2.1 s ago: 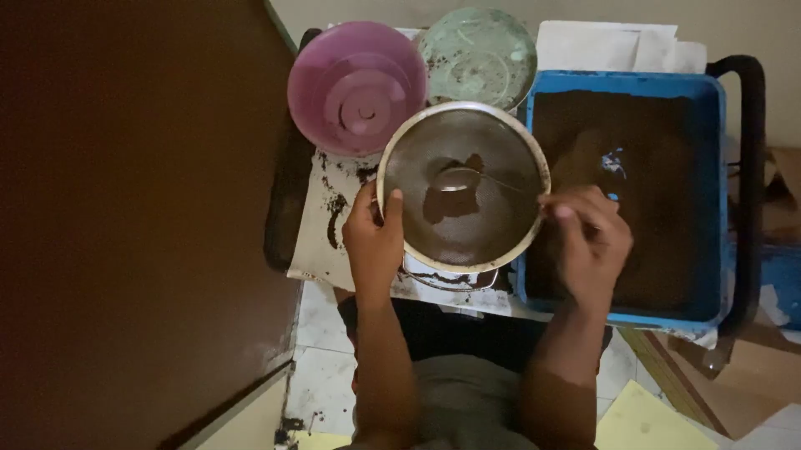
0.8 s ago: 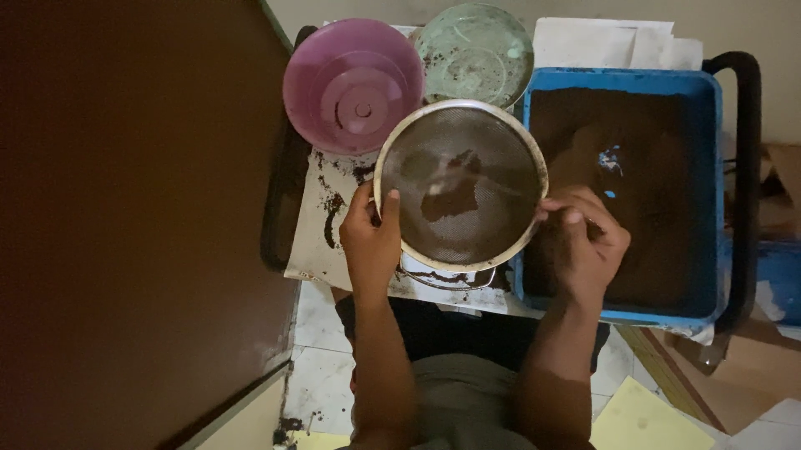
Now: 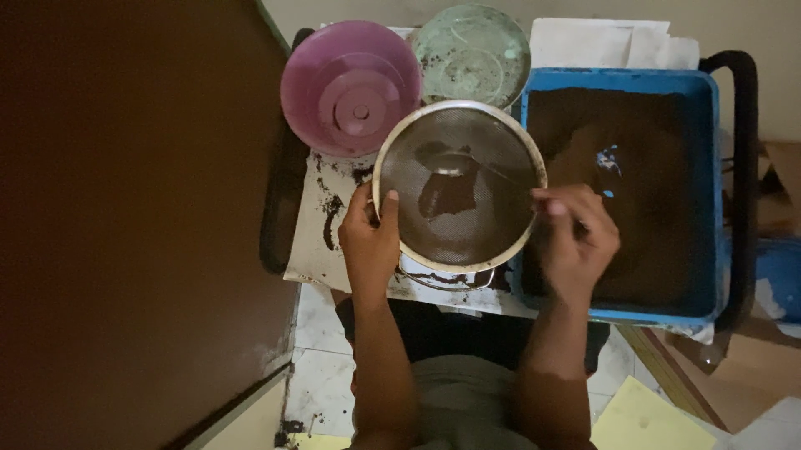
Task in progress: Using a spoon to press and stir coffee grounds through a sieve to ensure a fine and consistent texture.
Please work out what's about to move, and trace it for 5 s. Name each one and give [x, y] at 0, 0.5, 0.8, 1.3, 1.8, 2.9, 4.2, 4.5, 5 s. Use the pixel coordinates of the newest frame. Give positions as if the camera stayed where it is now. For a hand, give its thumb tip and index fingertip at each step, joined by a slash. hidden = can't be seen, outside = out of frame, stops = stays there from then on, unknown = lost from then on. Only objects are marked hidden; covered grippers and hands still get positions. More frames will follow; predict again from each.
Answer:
metal ladle spoon: [479, 166] [475, 175] [479, 179] [488, 142] [477, 189] [480, 187] [483, 178] [483, 177] [478, 186]
right hand: [551, 195]/[537, 195] [548, 200]/[535, 200] [575, 206]/[561, 210] [554, 191]/[544, 191] [541, 201]/[526, 206] [552, 193]/[539, 200] [544, 195]/[537, 200] [548, 197]/[533, 196] [555, 201]/[544, 210]

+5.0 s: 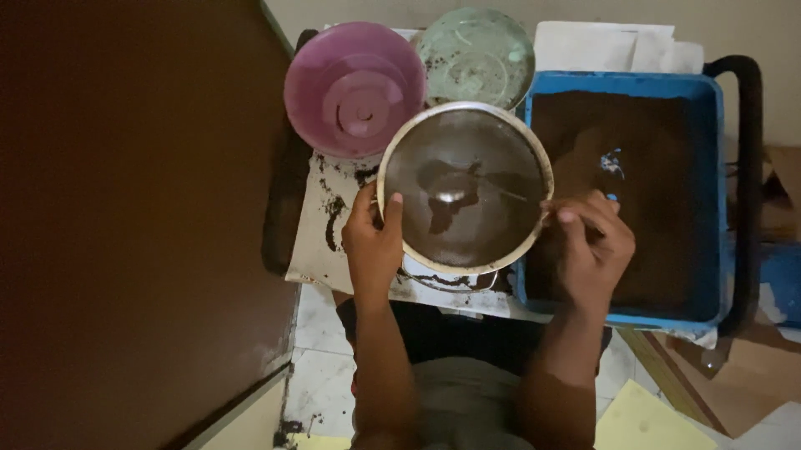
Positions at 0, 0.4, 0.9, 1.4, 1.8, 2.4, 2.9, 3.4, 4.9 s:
metal ladle spoon: [482, 186] [479, 192] [478, 193] [490, 188] [495, 202] [482, 189] [479, 179] [478, 174] [488, 191]
right hand: [559, 202]/[548, 211] [561, 208]/[546, 214] [552, 201]/[540, 204] [570, 198]/[558, 207] [584, 200]/[564, 212] [562, 204]/[546, 211] [548, 203]/[535, 201] [546, 198]/[534, 197] [566, 196]/[552, 204]

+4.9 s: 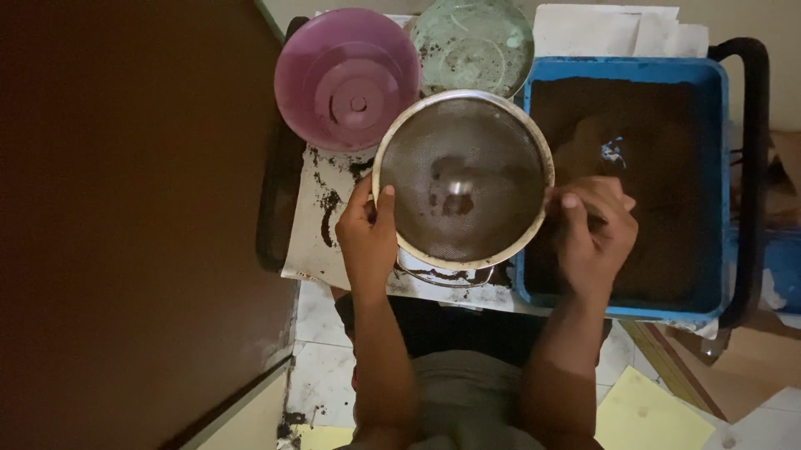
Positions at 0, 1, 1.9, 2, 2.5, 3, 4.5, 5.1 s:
metal ladle spoon: [486, 183] [495, 144] [479, 180] [489, 160] [492, 168] [472, 189] [495, 160] [481, 173]
right hand: [566, 187]/[551, 195] [572, 181]/[558, 181] [544, 191]/[538, 194] [561, 184]/[550, 187] [574, 183]/[557, 186] [539, 192]/[530, 193] [568, 184]/[553, 189] [552, 191]/[543, 190]

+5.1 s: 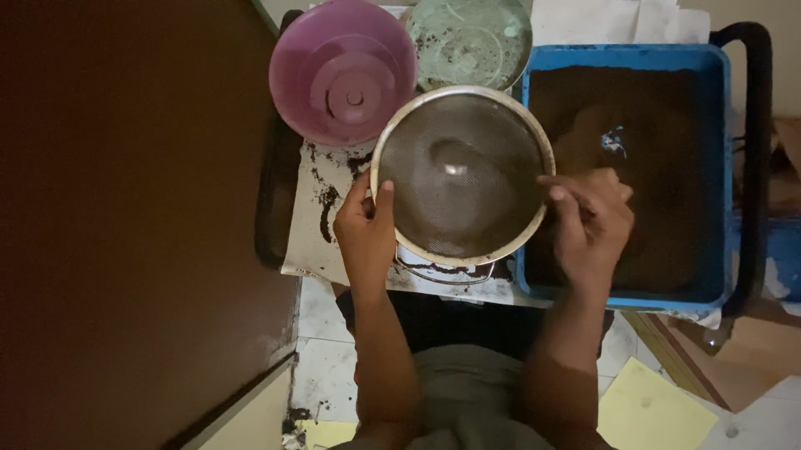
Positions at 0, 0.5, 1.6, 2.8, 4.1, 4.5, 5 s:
metal ladle spoon: [483, 165] [690, 138] [707, 172] [630, 146] [691, 208] [732, 173] [727, 148]
right hand: [557, 182]/[548, 181] [783, 221]/[758, 212] [768, 212]/[741, 202] [706, 225]/[692, 214] [789, 229]/[752, 232] outside/[777, 226] [797, 242]/[790, 219]

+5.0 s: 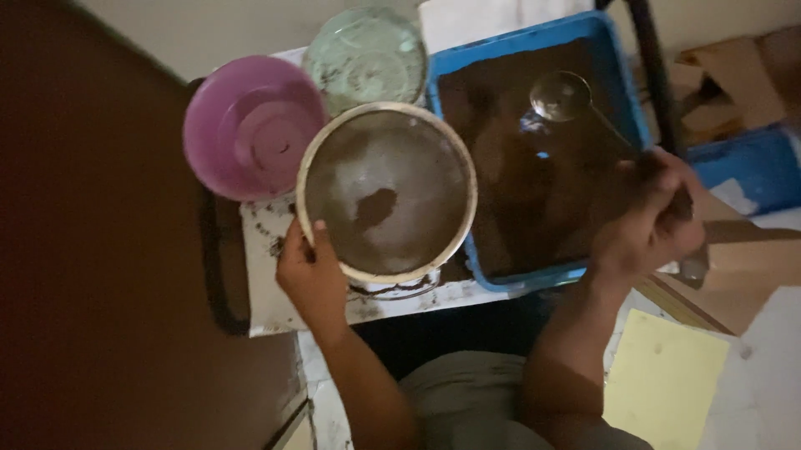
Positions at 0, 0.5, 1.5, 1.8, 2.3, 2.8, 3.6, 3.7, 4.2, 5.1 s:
metal ladle spoon: [589, 110] [590, 154] [608, 115] [611, 138] [582, 151] [536, 119] [598, 150] [581, 160] [593, 126] [598, 141]
right hand: [670, 176]/[660, 157] [660, 160]/[634, 165] [693, 173]/[665, 157] [663, 161]/[648, 160] [637, 159]/[620, 159] [625, 173]/[609, 159] [660, 163]/[651, 161] [639, 164]/[631, 165] [661, 167]/[652, 156] [649, 163]/[645, 155]

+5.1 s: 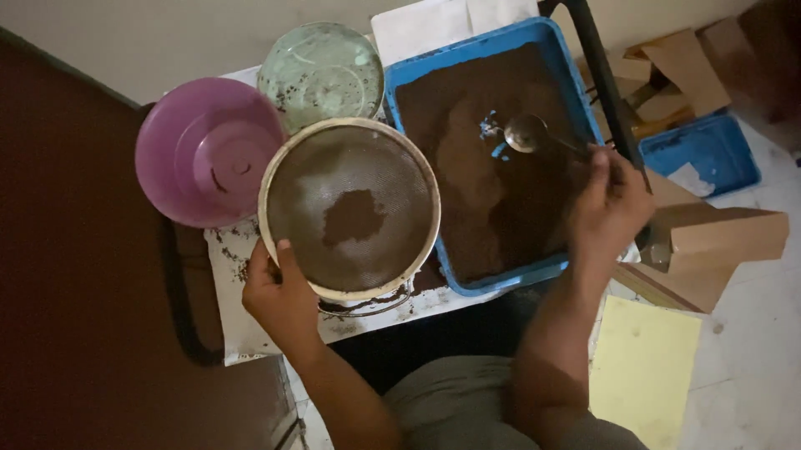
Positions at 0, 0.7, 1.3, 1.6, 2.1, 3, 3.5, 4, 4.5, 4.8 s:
metal ladle spoon: [553, 140] [548, 147] [495, 113] [556, 127] [529, 151] [482, 124] [570, 158] [549, 175] [512, 136] [497, 129]
right hand: [601, 158]/[597, 151] [600, 152]/[588, 156] [580, 175]/[568, 159] [612, 160]/[609, 149] [576, 155]/[560, 155] [568, 184]/[554, 175] [628, 166]/[622, 163] [603, 170]/[596, 177] [583, 175]/[572, 164] [578, 178]/[571, 168]

